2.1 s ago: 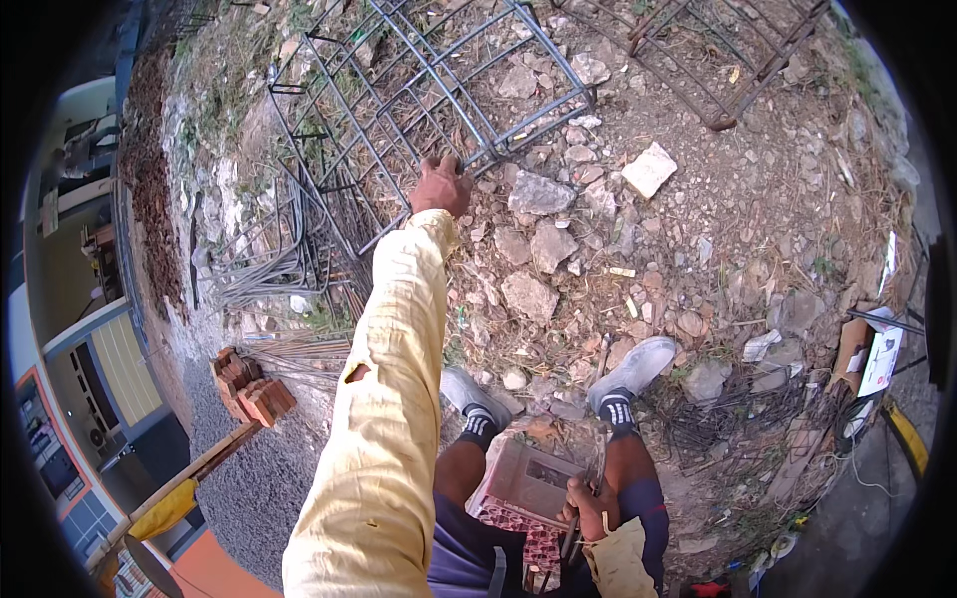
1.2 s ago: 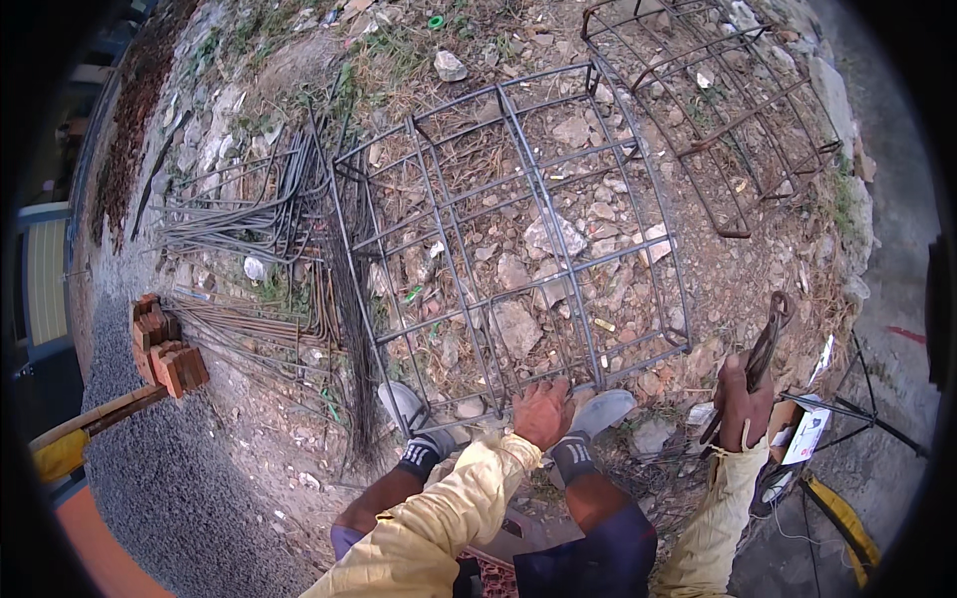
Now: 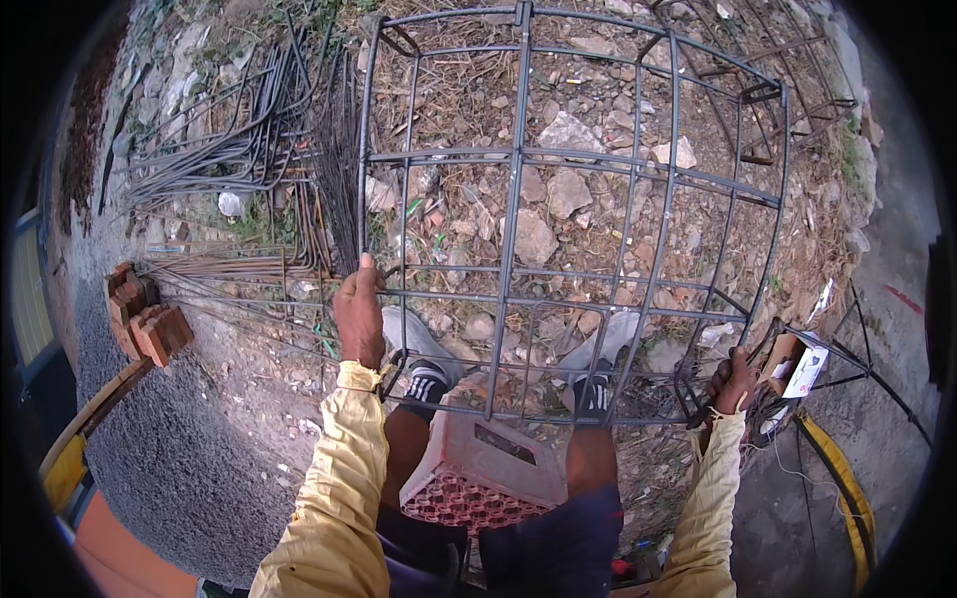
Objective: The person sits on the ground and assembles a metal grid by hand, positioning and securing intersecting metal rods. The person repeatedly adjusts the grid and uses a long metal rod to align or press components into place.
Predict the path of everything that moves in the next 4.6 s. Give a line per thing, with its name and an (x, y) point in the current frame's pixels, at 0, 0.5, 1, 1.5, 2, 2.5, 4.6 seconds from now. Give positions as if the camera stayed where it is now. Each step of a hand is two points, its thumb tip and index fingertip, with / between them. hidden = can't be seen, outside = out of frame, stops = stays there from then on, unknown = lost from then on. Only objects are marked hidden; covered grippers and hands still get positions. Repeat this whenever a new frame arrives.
gray rebar grid cage: (561, 224) (573, 208) (571, 201) stops
metal pincer pliers: (748, 363) hidden hidden hidden hidden hidden (894, 436)
left hand: (369, 260)/(381, 290) (420, 206)/(428, 233) (349, 298)/(335, 297) (345, 307)/(342, 303) (324, 326)/(331, 324) (222, 379)/(208, 365) (333, 335)/(328, 328)
right hand: (742, 348)/(733, 357) (687, 320)/(675, 330) (691, 315)/(680, 327) (698, 313)/(687, 320) (730, 359)/(719, 362) (673, 396)/(668, 405) (875, 412)/(889, 392)

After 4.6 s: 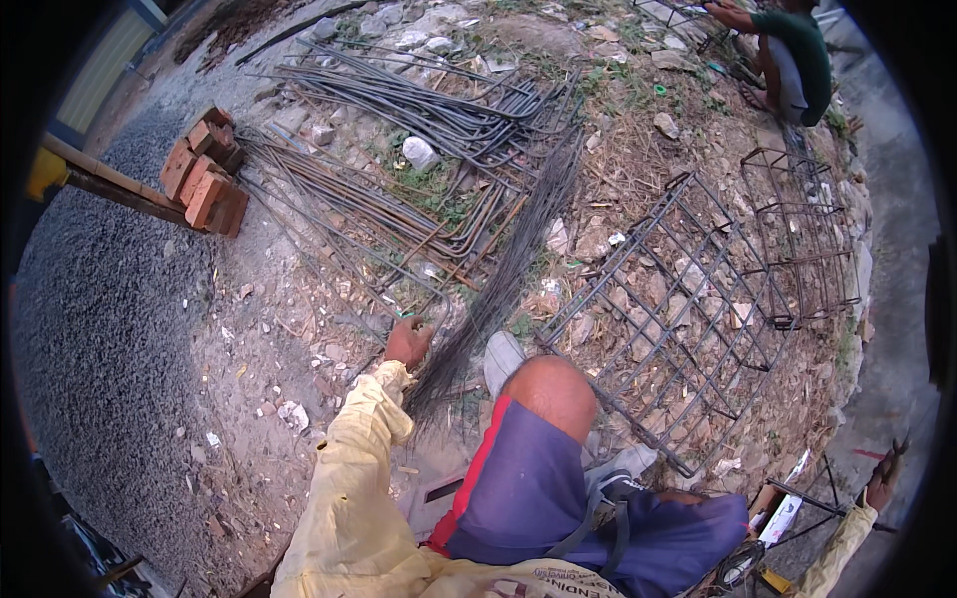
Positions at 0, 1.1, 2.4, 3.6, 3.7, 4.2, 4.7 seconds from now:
metal pincer pliers: (888, 468) hidden (808, 426) (788, 465) (785, 481) (745, 496) (750, 507)
rusty L-shaped rebar rod: hidden (387, 247) (766, 393) (579, 425) (601, 420) (844, 442) (829, 452)
left hand: (430, 328)/(420, 321) (428, 252)/(414, 251) (762, 411)/(753, 399) (555, 369)/(568, 392) (588, 365)/(597, 387) (855, 410)/(825, 429) (843, 423)/(809, 439)
right hand: (871, 460)/(879, 446) (758, 451)/(757, 447) (787, 441)/(782, 422) (777, 466)/(769, 463) (777, 474)/(768, 473) (742, 484)/(734, 487) (745, 499)/(738, 496)

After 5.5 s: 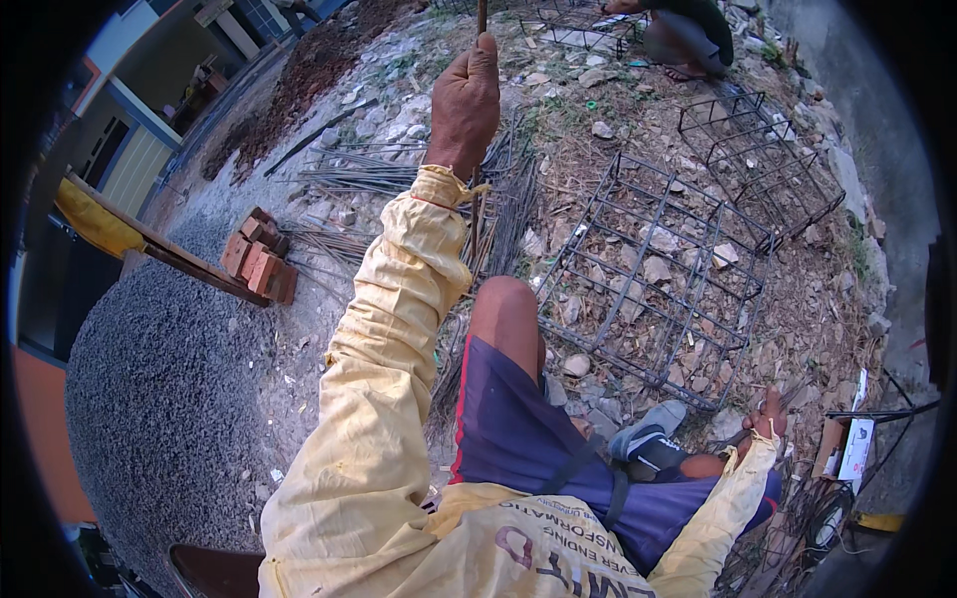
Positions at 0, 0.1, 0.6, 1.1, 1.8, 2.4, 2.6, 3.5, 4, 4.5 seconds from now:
metal pincer pliers: (770, 411) (771, 405) (753, 382) (732, 370) hidden hidden hidden (776, 366) (876, 294) (869, 437)
rusty L-shaped rebar rod: (480, 82) (445, 106) (388, 258) hidden hidden hidden hidden hidden hidden hidden
gray L-shaped rebar rod: hidden hidden hidden hidden hidden (432, 202) (422, 210) (512, 153) (798, 340) (779, 460)
left hand: (490, 51)/(497, 91) (456, 100)/(457, 132) (393, 282)/(395, 296) (427, 279)/(409, 283) (462, 223)/(466, 224) (449, 204)/(459, 209) (430, 210)/(442, 213) (578, 183)/(588, 202) (671, 446)/(663, 436) (649, 450)/(639, 436)
right hand: (775, 386)/(769, 391) (772, 381)/(767, 389) (741, 374)/(741, 382) (719, 369)/(722, 376) (708, 372)/(720, 367) (696, 353)/(705, 355) (693, 349)/(701, 352) (776, 337)/(771, 345) (893, 254)/(864, 226) unknown

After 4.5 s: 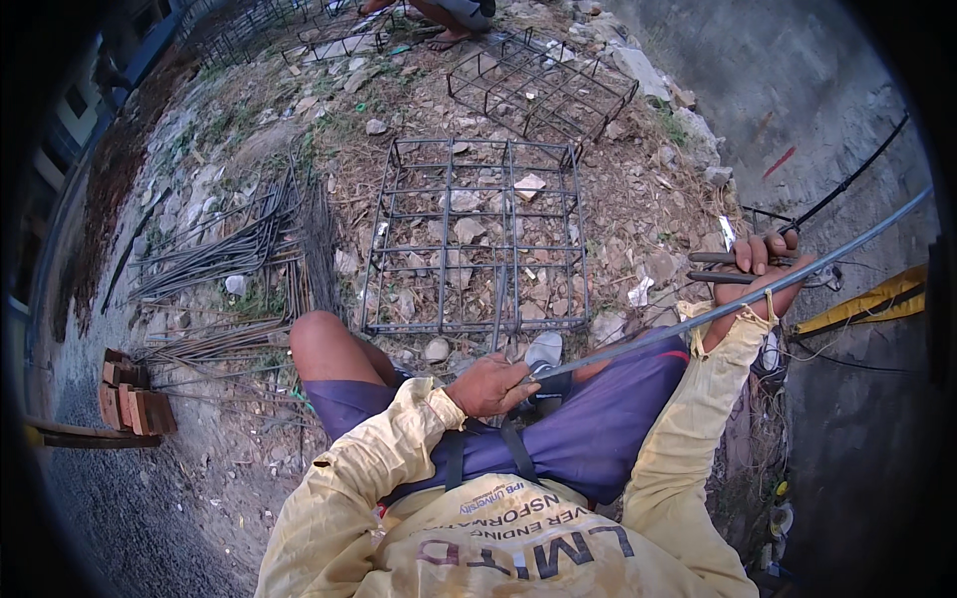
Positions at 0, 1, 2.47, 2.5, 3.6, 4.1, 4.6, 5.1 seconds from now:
metal pincer pliers: (748, 266) (681, 237) (515, 255) (515, 257) (796, 341) (865, 291) (705, 445) (667, 434)
gray L-shaped rebar rod: (658, 335) (602, 253) (520, 223) (520, 224) (434, 219) (476, 207) (510, 224) (511, 214)
left hand: (532, 390)/(516, 384) (485, 309)/(475, 307) (506, 313)/(499, 312) (505, 314)/(499, 314) (498, 310)/(494, 311) (502, 311)/(499, 312) stops
right hand: (814, 257)/(792, 231) (677, 213)/(672, 219) (529, 270)/(534, 244) (529, 272)/(534, 246) (823, 316)/(803, 312) (850, 287)/(850, 287) (698, 447)/(695, 454) (657, 428)/(655, 431)

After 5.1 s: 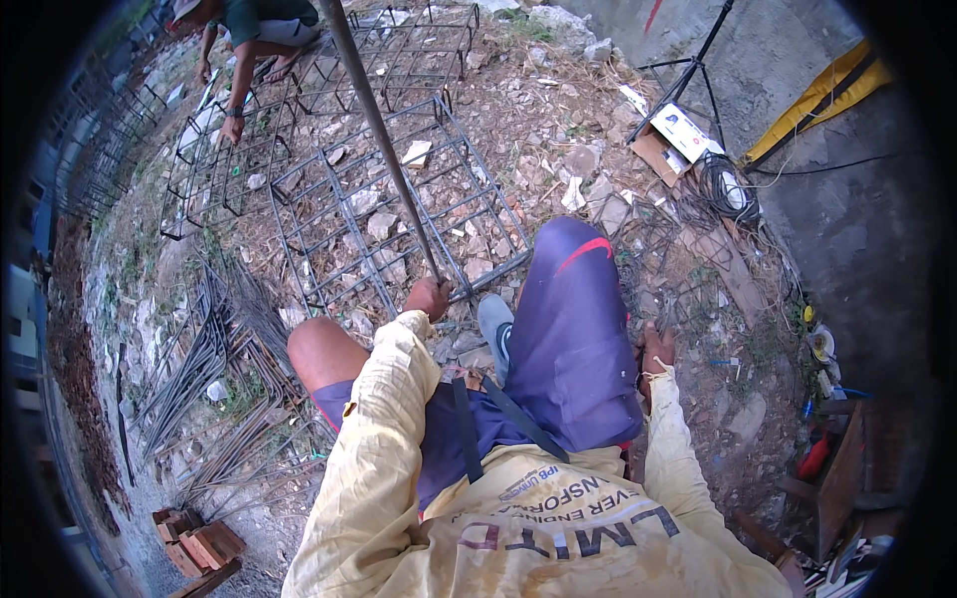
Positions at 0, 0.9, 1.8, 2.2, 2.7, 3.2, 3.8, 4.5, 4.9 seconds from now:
gray L-shaped rebar rod: (404, 191) (369, 188) (373, 336) (397, 327) (424, 316) (429, 320) (432, 321) (433, 325) (422, 317)
left hand: (450, 282)/(448, 286) (449, 288)/(448, 290) (440, 302)/(439, 300) (445, 294)/(444, 290) (446, 295)/(447, 292) (448, 299)/(449, 295) (448, 302)/(449, 297) (447, 304)/(447, 298) (441, 299)/(442, 295)
right hand: (649, 321)/(650, 324) (570, 362)/(574, 358) (560, 338)/(572, 328) (507, 317)/(511, 316) (522, 305)/(524, 305) (520, 300)/(521, 303) (524, 307)/(526, 303) (521, 301)/(522, 298) (522, 312)/(522, 309)

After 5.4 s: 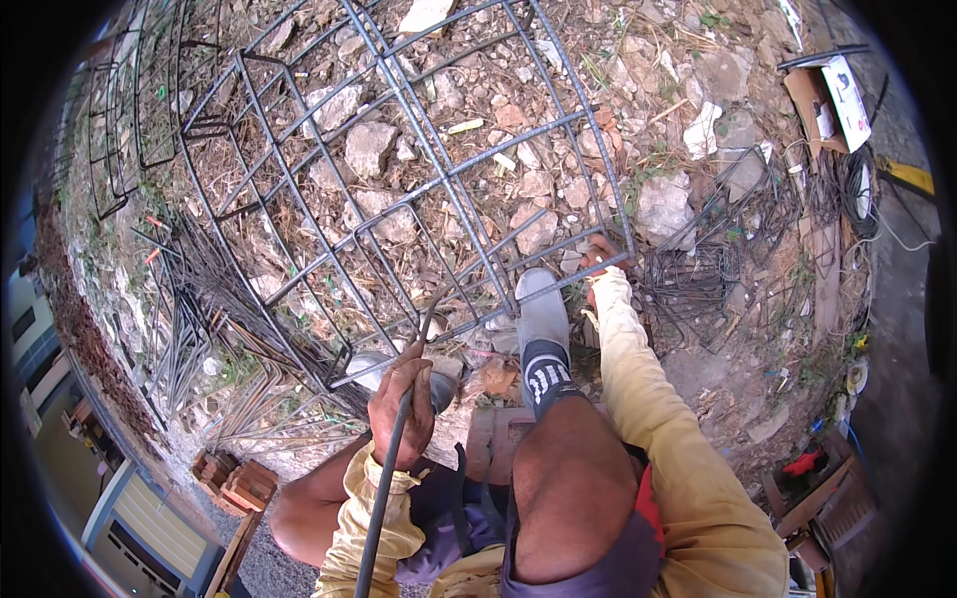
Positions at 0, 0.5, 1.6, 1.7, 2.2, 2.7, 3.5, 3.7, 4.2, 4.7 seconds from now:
gray L-shaped rebar rod: (399, 422) (390, 419) (316, 339) (314, 343) (348, 385) (353, 360) (379, 384) (379, 386) (445, 397) (439, 384)
left hand: (424, 370)/(423, 361) (411, 379)/(409, 368) (397, 325)/(397, 329) (397, 323)/(398, 325) (402, 340)/(403, 328) (420, 337)/(424, 327) (433, 337)/(443, 331) (438, 332)/(447, 325) (468, 353)/(482, 342) (473, 347)/(479, 339)
right hand: (589, 253)/(584, 257) (589, 250)/(592, 242) (577, 259)/(577, 261) (578, 254)/(577, 256) (567, 249)/(567, 249) (569, 274)/(574, 286) (500, 225)/(504, 210) (519, 224)/(528, 208) (551, 257)/(552, 239) (552, 261)/(553, 244)

